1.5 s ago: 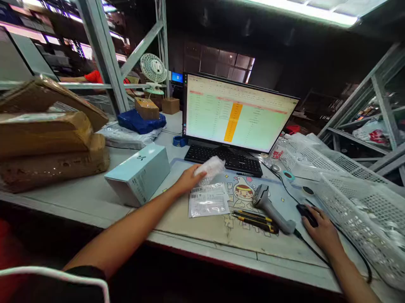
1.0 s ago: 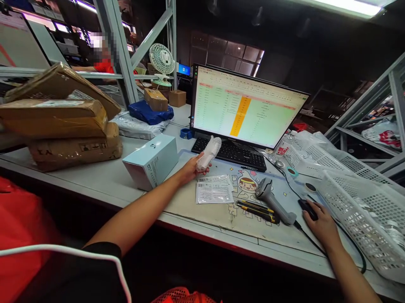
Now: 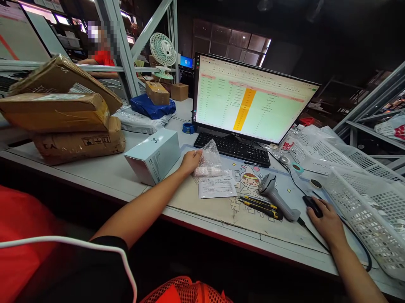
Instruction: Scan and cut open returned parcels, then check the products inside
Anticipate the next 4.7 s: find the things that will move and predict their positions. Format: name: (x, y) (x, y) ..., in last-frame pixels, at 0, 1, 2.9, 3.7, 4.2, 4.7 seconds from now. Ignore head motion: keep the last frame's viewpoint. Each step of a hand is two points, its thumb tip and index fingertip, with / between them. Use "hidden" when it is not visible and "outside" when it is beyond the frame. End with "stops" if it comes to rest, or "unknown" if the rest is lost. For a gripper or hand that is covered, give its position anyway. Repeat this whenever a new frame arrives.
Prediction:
white bottle in clear plastic bag: (209, 165) (203, 155) (184, 158) stops
left hand: (203, 148)/(201, 160) (204, 161)/(202, 151) (216, 148)/(210, 141) stops

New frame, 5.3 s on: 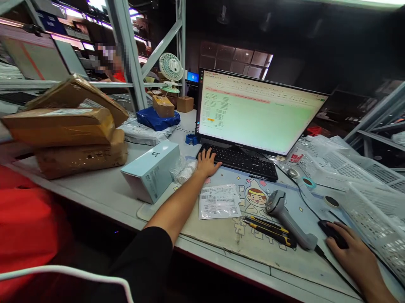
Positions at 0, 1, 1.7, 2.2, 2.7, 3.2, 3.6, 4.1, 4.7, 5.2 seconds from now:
flat plastic pouch with white label: (220, 202) (220, 202) (220, 202) (220, 202) (222, 201) (214, 206) (211, 203) (210, 202) (207, 206) (209, 215)
gray barcode scanner: (287, 219) (287, 219) (287, 219) (287, 219) (281, 209) (294, 211) (242, 227) (285, 206) (289, 215) (289, 215)
black computer mouse: (333, 234) (330, 231) (330, 229) (336, 228) (342, 239) (342, 239) (342, 239) (342, 239) (335, 234) (331, 230)
left hand: (219, 161)/(214, 154) (219, 161)/(215, 154) (218, 161)/(217, 156) (223, 156)/(222, 156) (211, 206)/(214, 199) (208, 226)/(217, 223) (206, 228)/(216, 223) (203, 222)/(211, 213) (201, 218)/(204, 201) (192, 213)/(202, 205)
right hand: (326, 233)/(325, 222) (326, 230)/(325, 220) (325, 229)/(325, 220) (332, 225)/(334, 215) (283, 220)/(284, 206) (293, 223)/(301, 230) (247, 241)/(255, 240) (283, 212)/(285, 203) (329, 234)/(333, 221) (328, 233)/(329, 220)

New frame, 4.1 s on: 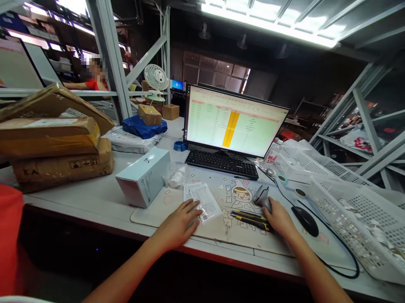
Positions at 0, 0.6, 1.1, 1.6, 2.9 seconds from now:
flat plastic pouch with white label: (202, 202) (198, 206) (200, 215) (204, 213) (241, 242)
black computer mouse: (306, 221) (304, 219) (301, 216) (303, 216) (318, 223)
left hand: (196, 220)/(203, 213) (194, 218)/(196, 203) (185, 214)/(194, 206) (187, 213)/(197, 205) (222, 216)/(216, 215)
right hand: (264, 205)/(266, 198) (300, 220)/(303, 209) (299, 219)/(300, 209) (300, 219)/(300, 209) (253, 245)/(248, 242)

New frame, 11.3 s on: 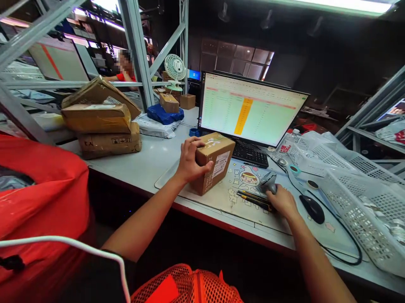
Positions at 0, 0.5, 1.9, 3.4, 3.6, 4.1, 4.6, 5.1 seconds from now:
gray barcode scanner: (270, 186) (263, 195) (264, 168) stops
black computer mouse: (313, 209) (313, 209) (313, 209) (307, 205) stops
tall taped cardboard parcel: (212, 162) (210, 161) (197, 158) (160, 152) stops
left hand: (210, 161)/(203, 145) (212, 173)/(189, 145) (190, 181)/(171, 153) (227, 151)/(222, 143) (242, 155)/(238, 146) (250, 157)/(246, 149) stops
right hand: (270, 192)/(272, 191) (260, 207)/(259, 205) (252, 157)/(252, 155) (303, 205)/(306, 197) (303, 205)/(306, 197) stops

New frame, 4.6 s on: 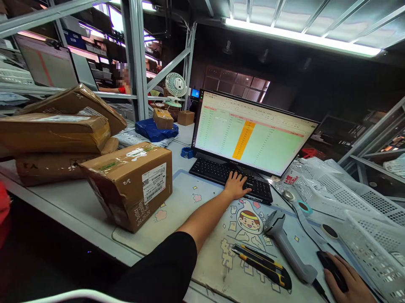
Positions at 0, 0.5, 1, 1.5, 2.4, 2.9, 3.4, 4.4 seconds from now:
gray barcode scanner: (287, 245) (287, 245) (287, 245) (287, 245) (287, 245) (288, 261) hidden (317, 285)
black computer mouse: (332, 270) (332, 271) (331, 270) (331, 270) (332, 272) (349, 288) stops
tall taped cardboard parcel: (131, 185) (131, 185) (131, 185) (131, 185) (131, 185) (141, 181) (207, 192) hidden
left hand: (252, 189)/(246, 177) (252, 188)/(246, 177) (251, 188)/(246, 177) (226, 175)/(222, 167) (217, 187)/(219, 177) (148, 218)/(99, 186) (193, 230)/(165, 183) (155, 226)/(130, 179)
right hand: (326, 269)/(326, 254) (326, 269)/(324, 256) (326, 269)/(324, 255) (324, 267)/(321, 253) (323, 264)/(320, 251) (283, 245)/(287, 231) outside (278, 202)/(281, 196)

